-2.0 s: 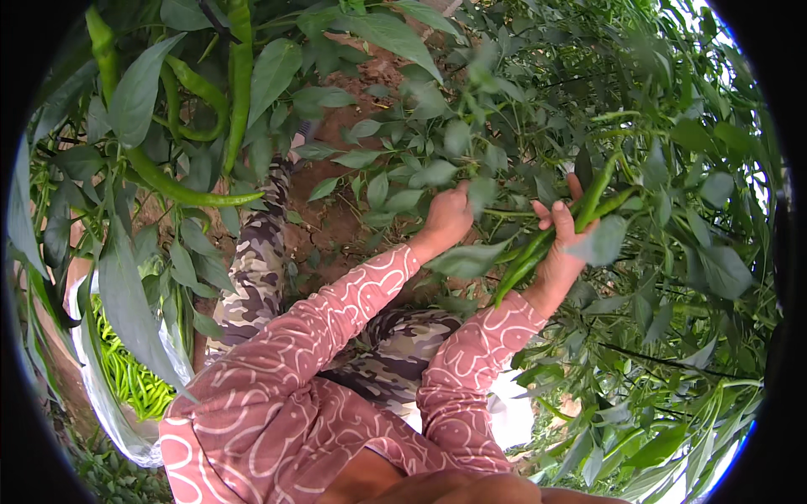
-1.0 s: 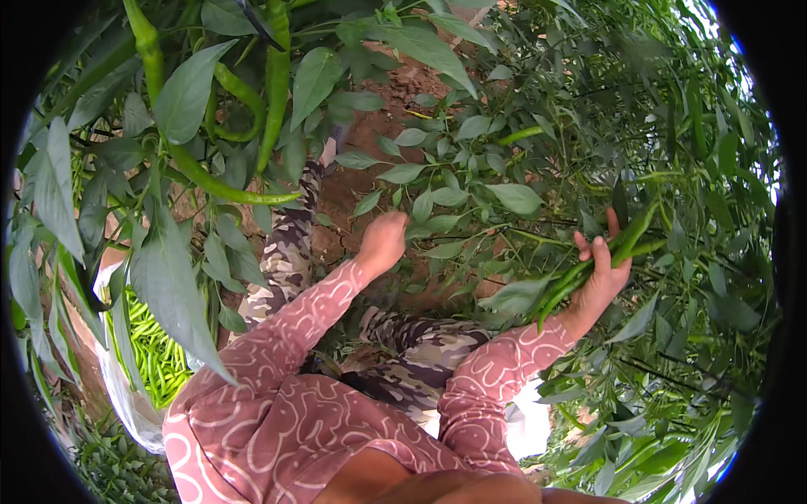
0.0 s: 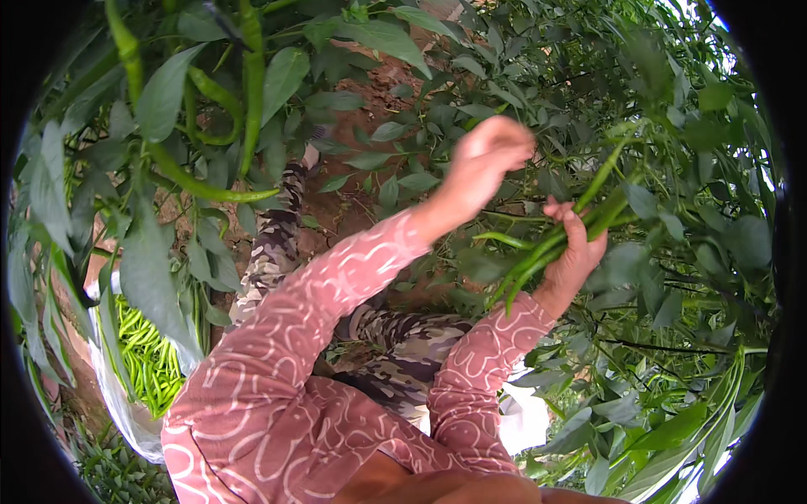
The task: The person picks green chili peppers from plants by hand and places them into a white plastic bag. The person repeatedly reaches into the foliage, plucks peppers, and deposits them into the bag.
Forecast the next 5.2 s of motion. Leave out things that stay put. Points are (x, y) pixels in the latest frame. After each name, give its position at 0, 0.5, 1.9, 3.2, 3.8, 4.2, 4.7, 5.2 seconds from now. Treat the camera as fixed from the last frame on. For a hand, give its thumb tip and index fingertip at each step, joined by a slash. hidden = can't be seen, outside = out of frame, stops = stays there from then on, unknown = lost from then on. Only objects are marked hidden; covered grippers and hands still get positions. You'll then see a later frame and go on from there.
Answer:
bunch of green chili peppers: (564, 236) (579, 252) (571, 242) (588, 242) (587, 250) stops
hooked green chili pepper: (536, 244) (547, 257) (538, 250) (540, 241) (544, 243) stops
curved light green chili pepper: hidden hidden (436, 62) (575, 228) (588, 233) stops
left hand: (510, 155)/(519, 147) (473, 206)/(470, 195) outside (515, 176)/(522, 170) (347, 270)/(344, 264) (424, 135)/(430, 138) (408, 142)/(420, 143) (439, 164)/(449, 161)
right hand: (566, 210)/(573, 212) (585, 230)/(598, 216) (569, 214)/(577, 208) (574, 230)/(586, 227) (580, 239)/(596, 231) (583, 245)/(600, 235) (585, 244)/(600, 238) (583, 238)/(600, 232)

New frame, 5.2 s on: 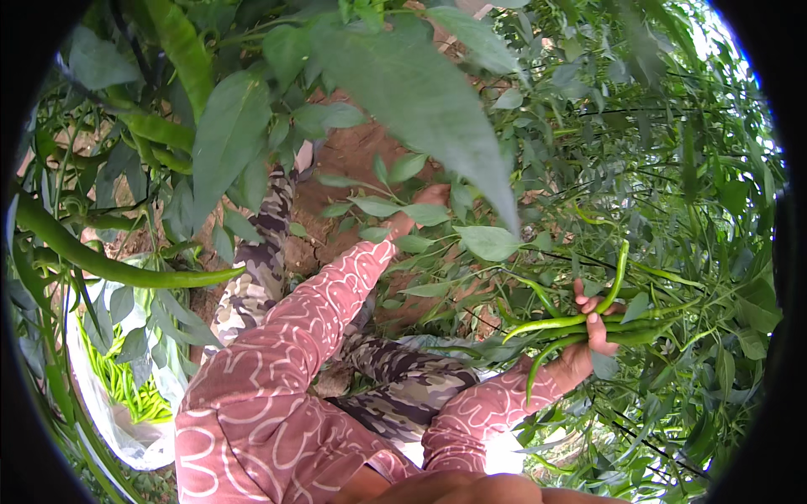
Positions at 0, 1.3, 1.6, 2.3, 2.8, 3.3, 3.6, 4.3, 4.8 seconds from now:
bunch of green chili peppers: (593, 330) (587, 316) (586, 330) (583, 328) (588, 336) (590, 334) (581, 333) (514, 272) (505, 263)
curved light green chili pepper: (599, 310) (592, 300) (590, 312) (593, 310) (596, 317) (596, 315) (581, 318) (501, 277) (496, 264)
small sprig of leaves: hidden (416, 145) (437, 146) (379, 250) hidden hidden hidden hidden hidden
leafy pepper branch with chilies: hidden hidden hidden hidden hidden hidden (539, 228) (596, 192) (590, 221)
left hand: (447, 194)/(456, 191) (417, 189)/(406, 170) (470, 160)/(472, 157) (361, 289)/(358, 271) (506, 237)/(498, 234) (523, 243)/(518, 240) (541, 249)/(535, 251) (555, 224)/(535, 229) (553, 245)/(536, 250)
right hand: (593, 313)/(608, 308) (585, 307)/(603, 298) (583, 315)/(605, 298) (587, 312)/(601, 308) (588, 322)/(605, 317) (587, 318)/(607, 311) (580, 318)/(597, 306) (520, 262)/(517, 240) (508, 253)/(522, 217)

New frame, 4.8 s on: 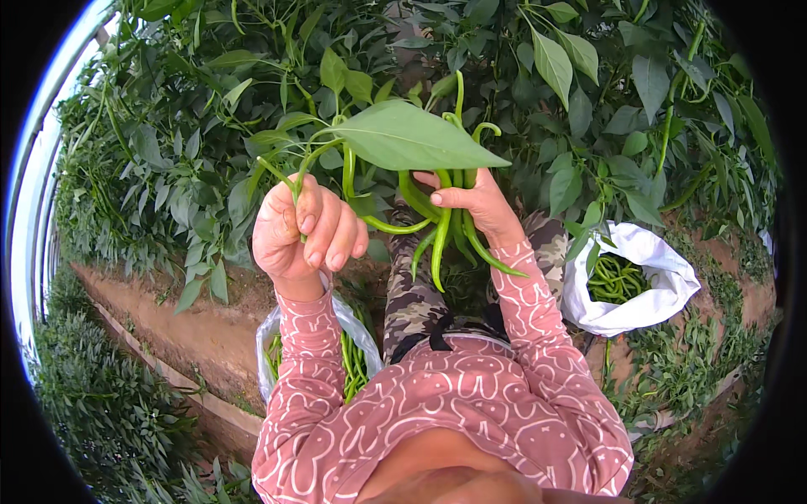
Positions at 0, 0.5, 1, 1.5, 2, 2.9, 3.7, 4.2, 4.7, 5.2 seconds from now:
bunch of green chili peppers: (451, 202) (422, 185) (528, 203) (433, 200) (476, 229) (574, 276) (495, 227) (458, 243) (513, 233) (567, 254)
curved light green chili pepper: (444, 212) (414, 200) (520, 204) (425, 193) (469, 226) hidden hidden hidden hidden hidden
leafy pepper branch with chilies: (315, 149) (318, 157) (272, 136) (332, 93) (279, 69) (295, 166) hidden hidden hidden hidden
long slender green chili pepper: (368, 219) (368, 235) (353, 251) (397, 219) (461, 281) hidden (459, 257) (415, 255) (419, 234) (503, 238)
left hand: (278, 219)/(297, 225) (354, 162)/(357, 145) (267, 128)/(281, 133) (328, 87)/(338, 100) (289, 65)/(310, 67) (333, 156)/(333, 165) (474, 251)/(480, 226) (430, 244)/(431, 240) (427, 206)/(425, 206) (514, 217)/(514, 220)
right hand: (435, 195)/(422, 156) (401, 182)/(387, 160) (507, 208)/(492, 163) (417, 194)/(413, 171) (461, 236)/(461, 215) (555, 295)/(562, 265) (482, 211)/(484, 198) (444, 227)/(438, 215) (491, 229)/(490, 214) (549, 262)/(557, 239)

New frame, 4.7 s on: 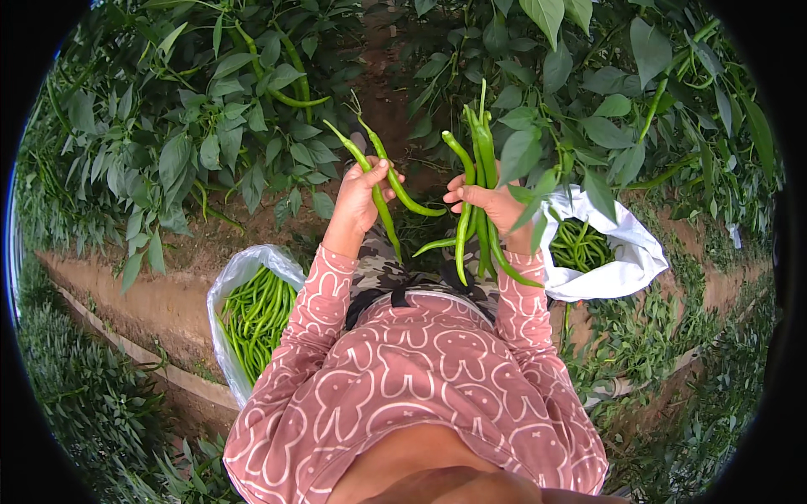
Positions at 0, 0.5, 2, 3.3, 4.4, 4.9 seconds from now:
bunch of green chili peppers: (482, 195) (542, 223) (274, 264) hidden hidden hidden
long slender green chili pepper: (376, 192) (471, 201) hidden hidden hidden hidden
left hand: (386, 161)/(384, 161) (485, 178)/(485, 181) (286, 266)/(257, 245) (296, 293)/(274, 286) (465, 94)/(458, 79) (562, 70)/(555, 41)
right hand: (457, 190)/(457, 174) (522, 231)/(532, 207) (272, 274)/(256, 252) (282, 256)/(282, 249) (525, 20)/(544, 20) (574, 46)/(587, 43)

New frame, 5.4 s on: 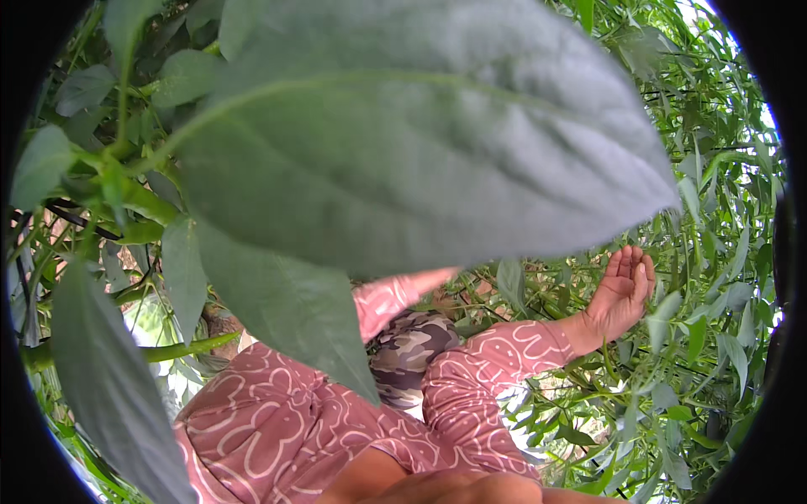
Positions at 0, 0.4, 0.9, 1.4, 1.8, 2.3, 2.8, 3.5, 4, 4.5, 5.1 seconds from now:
left hand: (480, 225)/(489, 212) (440, 182)/(447, 179) (484, 232)/(489, 213) (472, 239)/(483, 216) (482, 164)/(490, 153) (463, 127)/(460, 122) (465, 169)/(474, 176) (471, 150)/(468, 144) (451, 212)/(456, 200) (467, 211)/(461, 198) (488, 156)/(482, 138)
right hand: (649, 268)/(652, 253) (646, 240)/(648, 228) (615, 217)/(626, 206) (581, 209)/(584, 195) (578, 218)/(578, 207) (595, 218)/(593, 212) (595, 223)/(595, 217) (591, 220)/(590, 212) (592, 220)/(593, 211) stops

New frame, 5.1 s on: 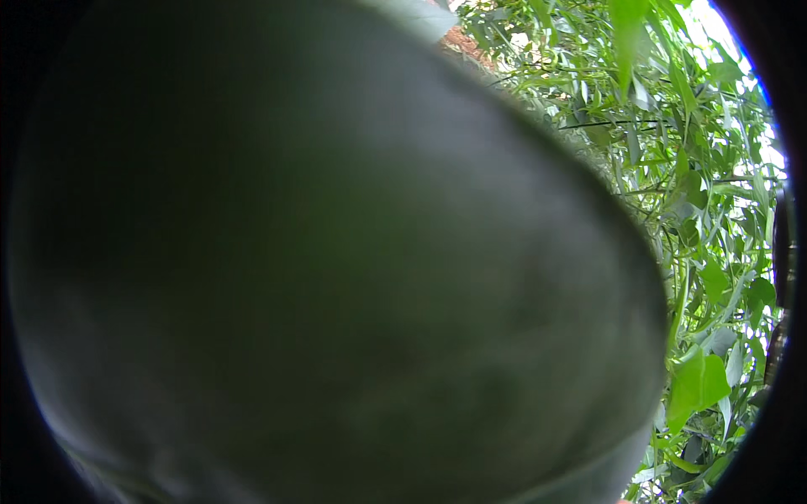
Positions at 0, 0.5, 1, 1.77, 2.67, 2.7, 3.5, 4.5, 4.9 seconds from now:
long green chili pepper: hidden hidden hidden hidden hidden hidden hidden (491, 230) (543, 298)
left hand: (466, 195)/(463, 177) (444, 198)/(442, 197) (392, 191)/(382, 200) (233, 336)/(229, 323) (469, 159)/(478, 164) (486, 157)/(497, 161) (561, 97)/(560, 92) (619, 286)/(615, 271) (633, 200)/(629, 197)
right hand: (562, 259)/(564, 252) (561, 257)/(563, 247) (564, 257)/(566, 248) (563, 252)/(564, 242) (572, 273)/(576, 271) (570, 273)/(575, 270) (562, 270)/(565, 262) (596, 272)/(582, 264) (577, 265)/(579, 259)

